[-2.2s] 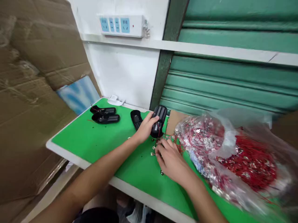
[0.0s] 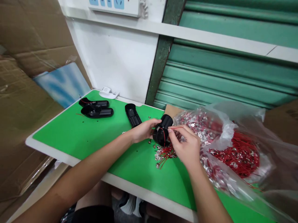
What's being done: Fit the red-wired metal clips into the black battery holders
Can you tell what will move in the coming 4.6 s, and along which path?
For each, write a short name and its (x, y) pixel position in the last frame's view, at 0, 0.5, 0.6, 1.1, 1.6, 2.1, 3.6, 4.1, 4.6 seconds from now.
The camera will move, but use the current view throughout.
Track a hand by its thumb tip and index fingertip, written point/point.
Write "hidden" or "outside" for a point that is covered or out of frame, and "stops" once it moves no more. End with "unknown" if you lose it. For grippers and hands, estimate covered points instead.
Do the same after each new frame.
black battery holder: (163, 130) (162, 130) (161, 131) (162, 130) (164, 129) (163, 127) (40, 220) hidden hidden
left hand: (163, 121)/(166, 128) (163, 123)/(164, 129) (162, 128)/(164, 127) (166, 131)/(168, 121) (170, 129)/(168, 123) (165, 128)/(166, 122) (54, 208)/(65, 196) unknown
right hand: (170, 129)/(168, 131) (169, 130)/(166, 131) (168, 130)/(165, 132) (169, 129)/(176, 114) (168, 129)/(172, 115) (167, 130)/(172, 115) (177, 123)/(170, 123) (172, 125)/(166, 125) (174, 126)/(166, 127)

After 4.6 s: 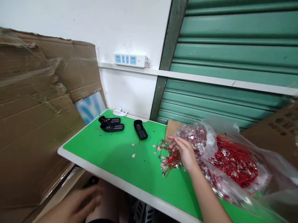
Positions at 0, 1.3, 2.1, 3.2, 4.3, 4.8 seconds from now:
black battery holder: (109, 120) (119, 112) (161, 135) (172, 140) (170, 141) (167, 138)
red-wired metal clip: hidden (172, 137) (169, 136) (178, 135) (176, 137) (169, 137)
right hand: (173, 137)/(168, 138) (174, 135)/(167, 138) (170, 137)/(167, 136) (177, 136)/(173, 136) (175, 136)/(177, 137) (172, 140)/(166, 136)

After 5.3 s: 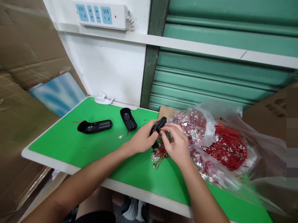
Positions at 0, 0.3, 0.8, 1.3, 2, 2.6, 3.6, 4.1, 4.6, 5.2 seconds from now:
black battery holder: (158, 131) (157, 131) (158, 129) (158, 130) (161, 132) (161, 135) (147, 119) (145, 115) (151, 129) (152, 132)
left hand: (158, 131)/(163, 122) (157, 131)/(165, 119) (158, 131)/(165, 119) (158, 134)/(162, 118) (160, 129)/(164, 126) (161, 134)/(161, 132) (150, 115)/(149, 110) (148, 111)/(147, 107) (154, 116)/(158, 127) (156, 118)/(157, 127)
right hand: (163, 131)/(160, 130) (163, 131)/(165, 125) (163, 131)/(165, 125) (163, 132)/(162, 126) (163, 131)/(170, 115) (161, 133)/(166, 119) (167, 129)/(166, 126) (155, 135)/(152, 137) (162, 130)/(160, 127) (161, 130)/(159, 130)

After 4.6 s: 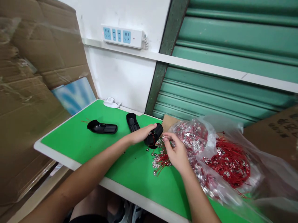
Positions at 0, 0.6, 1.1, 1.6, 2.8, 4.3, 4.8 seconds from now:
black battery holder: (154, 136) (154, 138) (155, 137) (157, 140) (157, 140) (161, 136) (162, 135)
left hand: (158, 123)/(160, 135) (160, 125)/(160, 134) (160, 125)/(161, 132) (162, 128)/(164, 138) (160, 133)/(162, 133) (163, 138)/(163, 131) (163, 138)/(164, 130)
right hand: (165, 137)/(163, 134) (164, 138)/(161, 137) (168, 137)/(165, 135) (165, 137)/(164, 136) (162, 139)/(159, 138) (164, 138)/(170, 125) (165, 138)/(170, 124)

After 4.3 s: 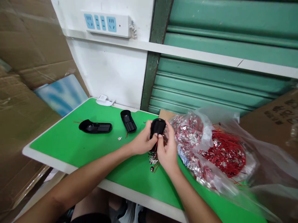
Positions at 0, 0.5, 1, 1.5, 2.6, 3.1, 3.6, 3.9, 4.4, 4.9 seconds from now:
left hand: (158, 134)/(158, 127) (159, 134)/(159, 126) (158, 136)/(159, 127) (159, 136)/(161, 126) (156, 137)/(160, 124) (153, 140)/(159, 126) (152, 140)/(158, 124) (154, 139)/(157, 123) (158, 133)/(160, 124) (159, 135)/(161, 127)
right hand: (160, 134)/(165, 120) (161, 135)/(165, 120) (159, 135)/(163, 121) (160, 135)/(165, 122) (162, 134)/(160, 134) (160, 135)/(158, 135) (159, 134)/(157, 135) (159, 135)/(156, 136) (165, 134)/(169, 118) (162, 135)/(165, 119)

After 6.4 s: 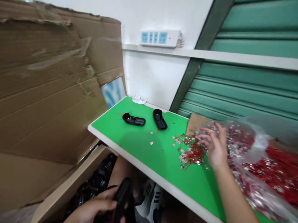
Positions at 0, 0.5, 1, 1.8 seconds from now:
right hand: (210, 133)/(212, 122) (204, 133)/(198, 137) (198, 134)/(192, 131) (196, 139)/(189, 138)

